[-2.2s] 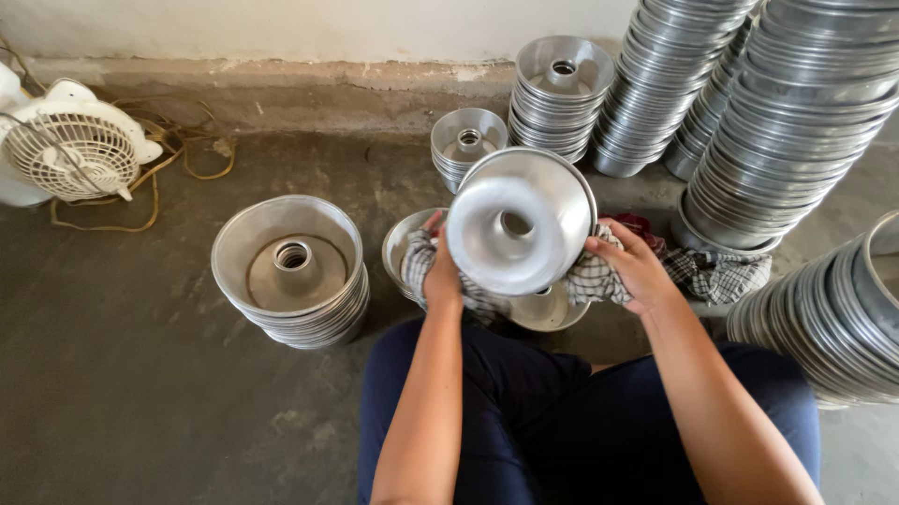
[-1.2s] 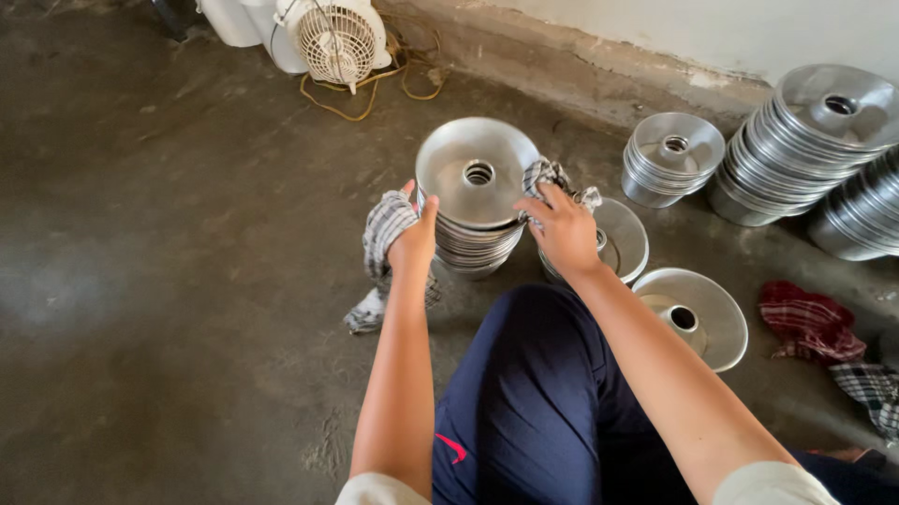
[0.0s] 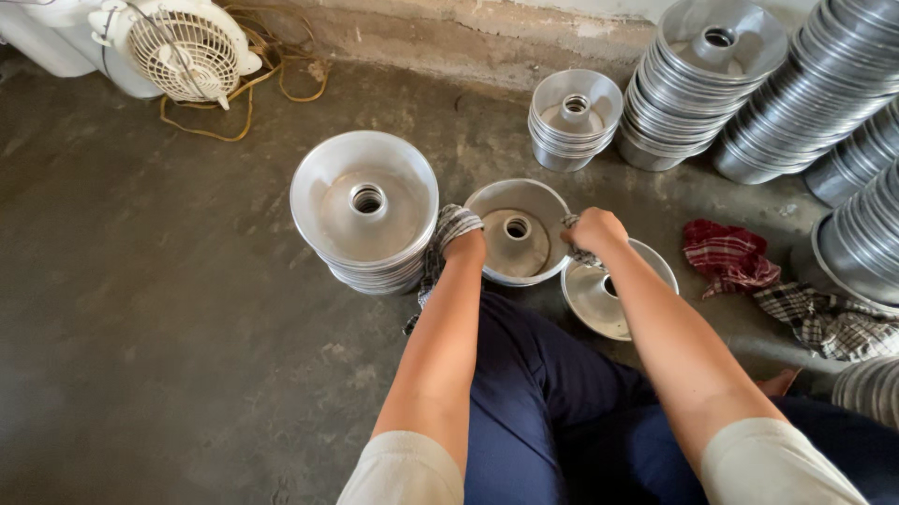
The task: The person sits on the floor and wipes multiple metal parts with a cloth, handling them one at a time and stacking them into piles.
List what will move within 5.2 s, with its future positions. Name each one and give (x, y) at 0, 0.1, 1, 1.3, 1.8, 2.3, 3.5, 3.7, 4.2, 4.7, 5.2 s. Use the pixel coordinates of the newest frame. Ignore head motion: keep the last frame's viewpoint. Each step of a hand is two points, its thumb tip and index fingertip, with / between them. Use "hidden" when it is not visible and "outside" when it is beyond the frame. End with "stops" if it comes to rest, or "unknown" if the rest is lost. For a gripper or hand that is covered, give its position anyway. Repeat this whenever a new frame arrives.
aluminium ring cake pan: (515, 231) (517, 231) (520, 216) (523, 211) (641, 212) (651, 235) (840, 254) (856, 273) (890, 338) outside (860, 327)
grey and white plaid cloth: (449, 236) (449, 239) (450, 234) (450, 235) (513, 242) (528, 258) (642, 268) (695, 300) (702, 304) (777, 321) (728, 317)
black and white checked cloth: (577, 241) (582, 248) (581, 225) (598, 232) (720, 225) (741, 248) (871, 352) outside outside outside (836, 373)
left hand: (473, 223)/(469, 226) (471, 223)/(468, 227) (470, 219)/(466, 222) (475, 208)/(461, 214) (569, 224)/(553, 226) (580, 243)/(568, 240) (755, 248)/(717, 249) (775, 257)/(754, 261) (801, 325)/(759, 330) (867, 350)/(843, 276) (822, 340)/(780, 355)
right hand: (562, 239)/(584, 235) (563, 238)/(583, 235) (566, 219)/(587, 213) (571, 219)/(577, 209) (701, 241)/(716, 219) (698, 287)/(714, 268) (886, 319)/outside outside (815, 361)/(823, 327) (806, 349)/(824, 318) (834, 363)/(818, 367)

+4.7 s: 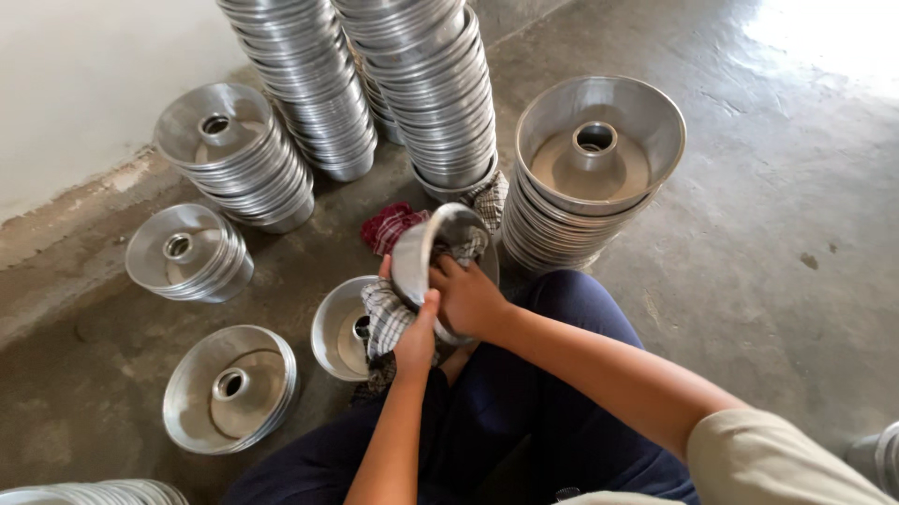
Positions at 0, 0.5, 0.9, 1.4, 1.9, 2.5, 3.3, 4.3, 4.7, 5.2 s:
aluminium ring cake pan: (444, 267) (455, 251) (489, 246) (484, 311) (486, 274) (453, 240) (472, 263) (402, 238) (473, 211) (639, 110)
grey and white plaid cloth: (388, 320) (397, 313) (409, 303) (396, 289) (423, 337) (407, 315) (411, 310) (406, 338) (448, 345) (432, 327)
black and white checked cloth: (462, 244) (481, 279) (458, 232) (520, 280) (558, 208) (495, 258) (519, 249) (498, 258) (558, 283) (712, 160)
left hand: (442, 288)/(391, 254) (444, 281)/(450, 298) (452, 281)/(464, 303) (415, 268)/(415, 278) (399, 269)/(428, 258) (453, 271)/(467, 265) (444, 268)/(446, 271) (336, 283)/(359, 261) (417, 273)/(432, 260) (418, 270)/(426, 254)
right hand: (434, 303)/(422, 275) (472, 277)/(474, 282) (439, 257)/(436, 237) (519, 318)/(512, 292) (592, 226)/(559, 210) (465, 296)/(447, 275) (511, 212)/(488, 231) (508, 254)/(501, 237) (525, 264)/(523, 222) (646, 192)/(633, 166)

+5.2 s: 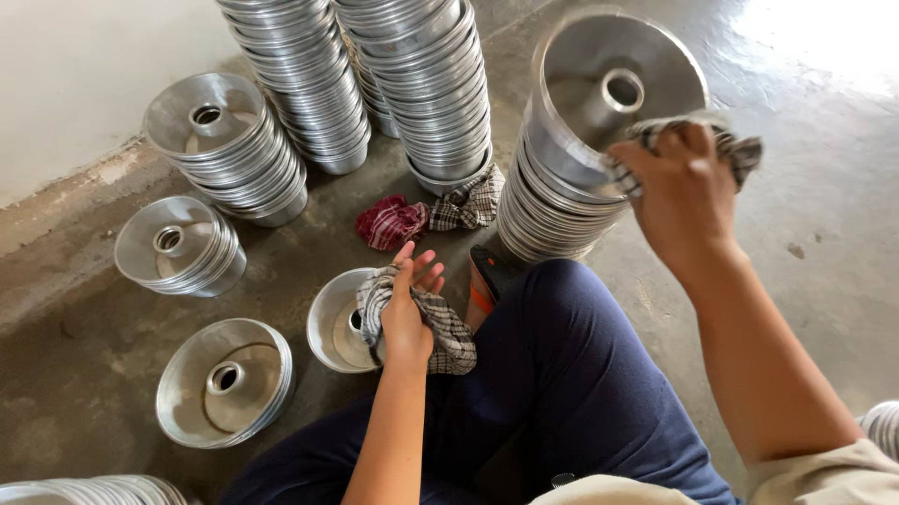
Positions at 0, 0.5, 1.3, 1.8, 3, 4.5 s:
aluminium ring cake pan: (618, 101) (587, 137) stops
small aluminium ring cake pan: (350, 320) (350, 320) (346, 316) (349, 305) (374, 276) (374, 276)
aluminium ring cake pan: (223, 382) (223, 382) (223, 382) (223, 382) (204, 379) (324, 343)
grey and white plaid cloth: (419, 317) (390, 318) (274, 347) (282, 339) (113, 420) (294, 372)
black and white checked cloth: (688, 147) (613, 179) (400, 284) (409, 287) (289, 366) (368, 306)
left hand: (404, 260)/(411, 245) (361, 260)/(358, 245) (301, 328)/(292, 327) (305, 307)/(291, 319) (122, 361)/(104, 361) (270, 349)/(255, 364)
right hand: (627, 179)/(614, 154) (567, 189)/(578, 160) (388, 304)/(405, 285) (399, 292)/(403, 274) (251, 373)/(297, 346) (367, 314)/(375, 308)

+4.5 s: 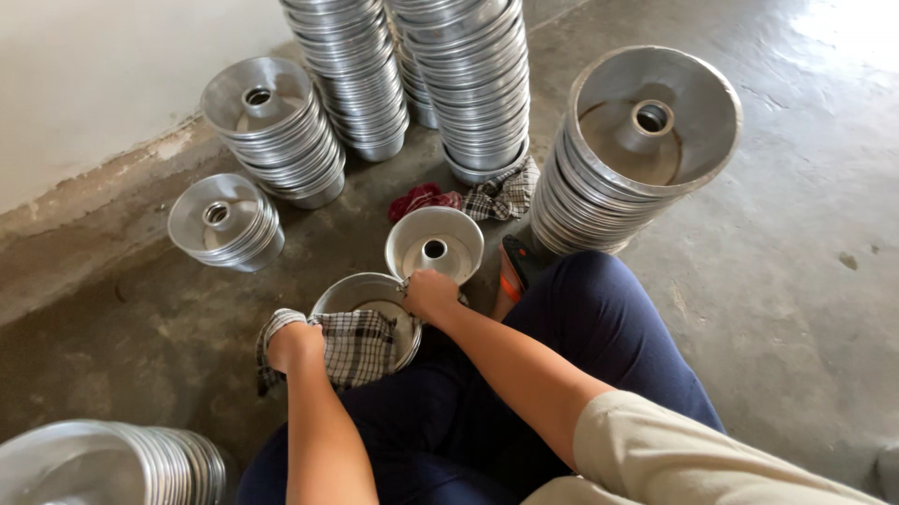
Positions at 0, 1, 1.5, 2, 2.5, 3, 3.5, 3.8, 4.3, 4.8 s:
aluminium ring cake pan: (365, 323) (424, 184) (435, 183) (435, 186) (438, 175) (411, 189) (395, 196) (370, 282) (390, 309) (365, 321)
short stack of aluminium ring pans: (393, 351) (286, 351) stops
grey and white plaid cloth: (334, 348) (315, 332) (217, 332) (318, 342) (292, 353) (191, 389) (267, 375) (400, 377) (313, 360) (287, 374)
black and white checked cloth: (409, 289) (478, 196) (488, 202) (485, 209) (486, 221) (463, 234) (459, 237) (444, 292) (389, 293) (387, 285)
left hand: (314, 325)/(299, 338) (304, 273)/(299, 277) (180, 315)/(158, 304) (399, 289)/(377, 303) (362, 312)/(326, 313) (174, 365)/(190, 353) (94, 452)/(130, 349) (280, 339)/(316, 304) (341, 325)/(347, 313) (340, 340)/(329, 321)
right hand: (408, 297)/(415, 292) (471, 203)/(478, 186) (478, 218)/(481, 201) (478, 218)/(485, 199) (479, 205)/(479, 199) (452, 215)/(451, 211) (444, 219)/(444, 210) (416, 283)/(415, 260) (400, 364)/(382, 364) (368, 357)/(345, 332)

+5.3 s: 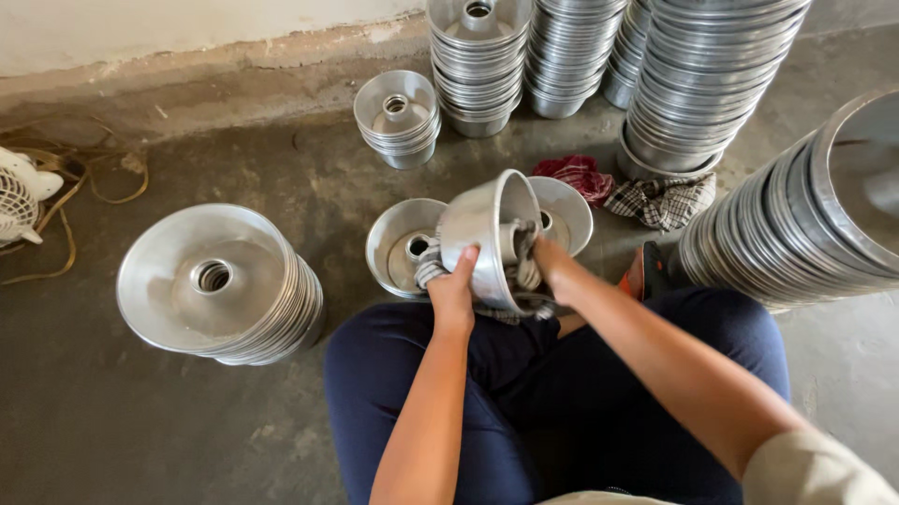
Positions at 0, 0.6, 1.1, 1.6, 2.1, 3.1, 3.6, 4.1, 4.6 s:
aluminium ring cake pan: (492, 241) (531, 246) (526, 248) (519, 250) (526, 250) (522, 246) (529, 250) (536, 246) (516, 235)
grey and white plaid cloth: (433, 264) (450, 266) (458, 264) (458, 263) (467, 260) (464, 258) (470, 259) (438, 267) (510, 324)
black and white checked cloth: (524, 260) (510, 262) (510, 283) (515, 286) (517, 283) (520, 287) (523, 294) (626, 225) (624, 200)
left hand: (476, 249)/(465, 236) (488, 251)/(487, 240) (494, 255)/(487, 241) (497, 253)/(497, 245) (502, 250)/(501, 243) (510, 250)/(501, 231) (515, 261)/(510, 247) (435, 231)/(478, 226) (439, 245)/(468, 226)
right hand: (530, 234)/(510, 251) (490, 266)/(484, 249) (490, 267)/(491, 253) (501, 262)/(493, 260) (512, 275)/(498, 274) (510, 267)/(508, 254) (514, 280)/(508, 257) (605, 210)/(580, 217) (588, 248)/(596, 212)

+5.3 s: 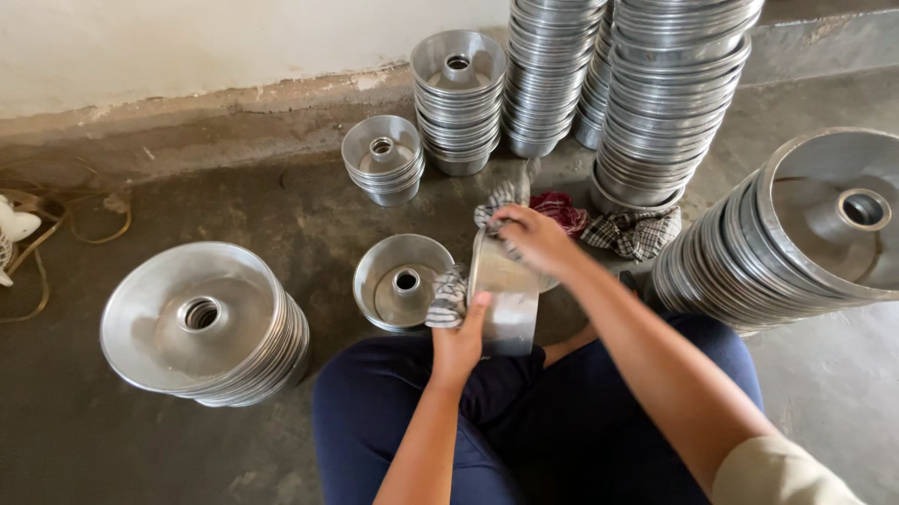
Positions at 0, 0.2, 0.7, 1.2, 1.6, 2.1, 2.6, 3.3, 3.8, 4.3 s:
aluminium ring cake pan: (503, 292) (485, 277) (453, 262) (476, 282) (467, 263) (488, 274) (488, 264) (487, 270) (183, 294) (174, 320)
grey and white plaid cloth: (448, 299) (411, 304) (410, 303) (419, 298) (420, 300) (407, 307) (485, 311) (387, 301) (165, 441) (106, 454)
black and white checked cloth: (501, 210) (551, 259) (486, 275) (514, 276) (495, 265) (526, 251) (554, 238) (572, 244) (305, 240) (261, 285)
left hand: (484, 298)/(479, 290) (424, 284)/(432, 273) (441, 287)/(453, 279) (452, 286)/(453, 276) (478, 294)/(479, 281) (419, 282)/(436, 273) (533, 330)/(528, 314) (412, 272)/(416, 267) (113, 373)/(88, 353) (134, 376)/(87, 369)
right hand: (505, 230)/(496, 224) (546, 232)/(524, 235) (486, 274)/(483, 250) (504, 242)/(495, 263) (475, 297)/(474, 267) (555, 257)/(534, 244) (508, 266)/(523, 230) (550, 256)/(552, 228) (275, 253)/(278, 225) (244, 301)/(240, 265)

